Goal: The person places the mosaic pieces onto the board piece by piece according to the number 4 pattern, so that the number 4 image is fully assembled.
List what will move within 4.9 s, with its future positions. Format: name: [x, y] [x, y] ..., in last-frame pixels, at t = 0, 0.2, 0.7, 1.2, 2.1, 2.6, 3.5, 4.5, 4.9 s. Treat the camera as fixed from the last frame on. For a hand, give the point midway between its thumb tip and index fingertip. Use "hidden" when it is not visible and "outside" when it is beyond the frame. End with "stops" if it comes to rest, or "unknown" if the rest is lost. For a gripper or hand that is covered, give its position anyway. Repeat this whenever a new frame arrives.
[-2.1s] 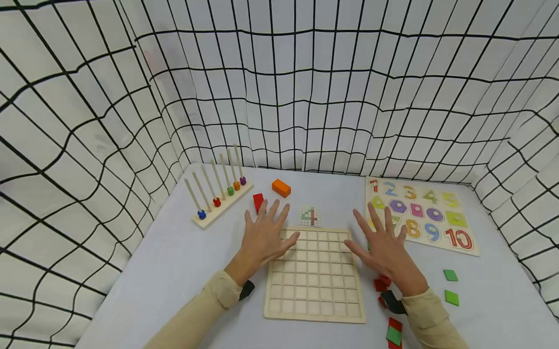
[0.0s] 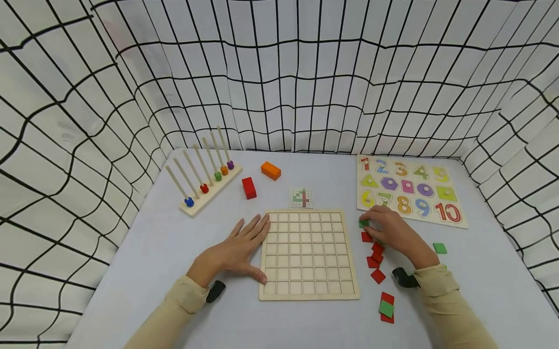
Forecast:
green square mosaic tile: [363, 223] [361, 225] [340, 219] [318, 219] stops
green square mosaic tile: hidden hidden hidden [398, 235] [398, 235] [398, 235] [398, 235] [396, 235] [386, 231]
right hand: [350, 227] [349, 226] [328, 222] [307, 222] [307, 219] [327, 216] [369, 231] [381, 239] [372, 234]

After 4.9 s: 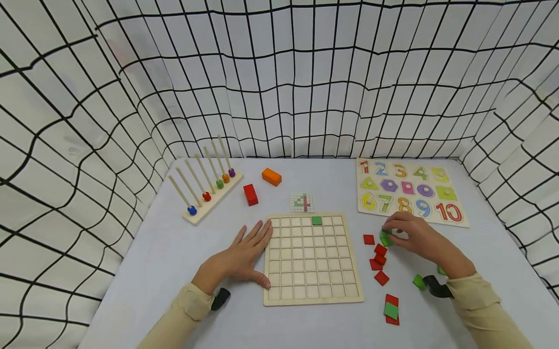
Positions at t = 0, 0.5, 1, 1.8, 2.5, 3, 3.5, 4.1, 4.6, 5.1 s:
green square mosaic tile: [386, 232] [364, 226] [345, 226] [312, 233] stops
right hand: [373, 236] [353, 231] [333, 230] [301, 236] [297, 236] [298, 238] [309, 234] [333, 236] [357, 241] [374, 247]

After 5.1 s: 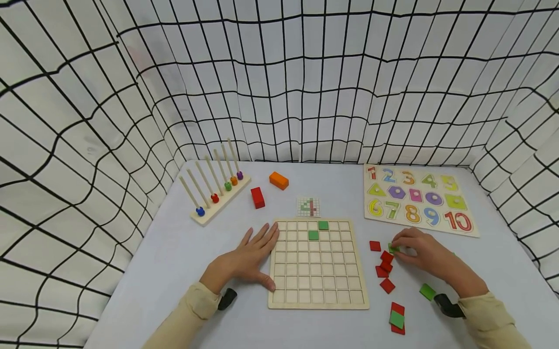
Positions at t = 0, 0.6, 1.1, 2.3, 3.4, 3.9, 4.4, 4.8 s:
light green square mosaic tile: [393, 250] [392, 249] [373, 243] [324, 236] [303, 245] stops
right hand: [380, 254] [379, 253] [361, 247] [314, 240] [294, 251] [296, 250] [308, 248] [322, 247]

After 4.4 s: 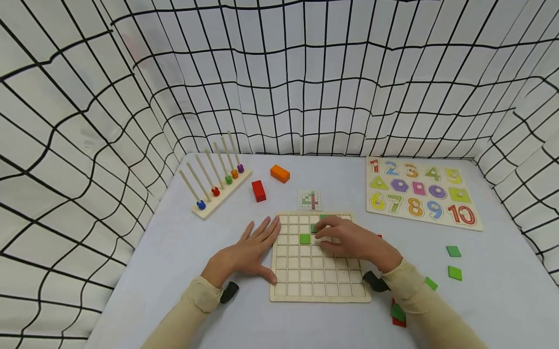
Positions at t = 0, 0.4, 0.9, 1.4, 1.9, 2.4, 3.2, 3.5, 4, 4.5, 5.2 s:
light green square mosaic tile: [455, 273] [455, 273] [455, 273] hidden hidden hidden [462, 276] [455, 273] [433, 260] [406, 251] [375, 235]
right hand: [309, 242] [323, 242] [338, 243] [358, 247] [390, 254] [419, 262] [440, 281] [435, 275] [415, 265] [390, 255] [360, 240]

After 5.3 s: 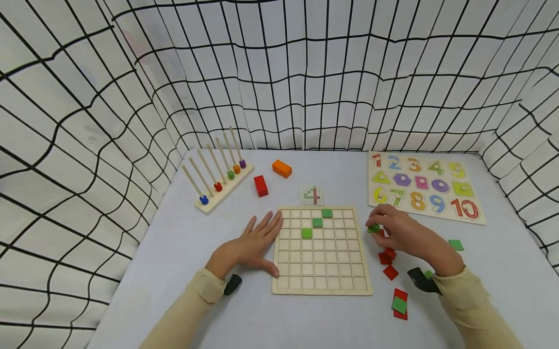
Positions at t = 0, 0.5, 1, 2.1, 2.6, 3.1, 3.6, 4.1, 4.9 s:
light green square mosaic tile: [373, 229] [349, 228] [317, 235] [295, 245] stops
right hand: [359, 234] [335, 232] [303, 240] [284, 248] [287, 250] [296, 253] [318, 252] [339, 253] [389, 271]

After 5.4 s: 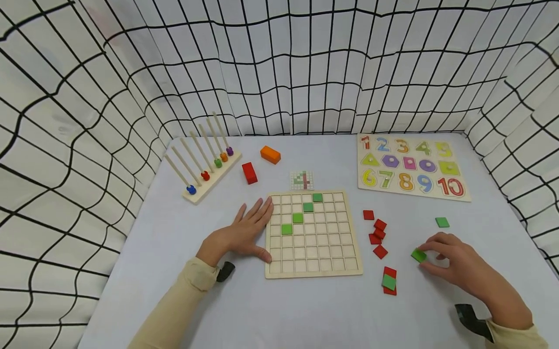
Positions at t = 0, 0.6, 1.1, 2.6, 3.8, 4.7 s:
green square mosaic tile: [442, 222] [442, 222] [435, 221] [379, 209] [313, 228] [287, 243]
right hand: [407, 262] [429, 226] [420, 226] [366, 216] [304, 232] [277, 245]

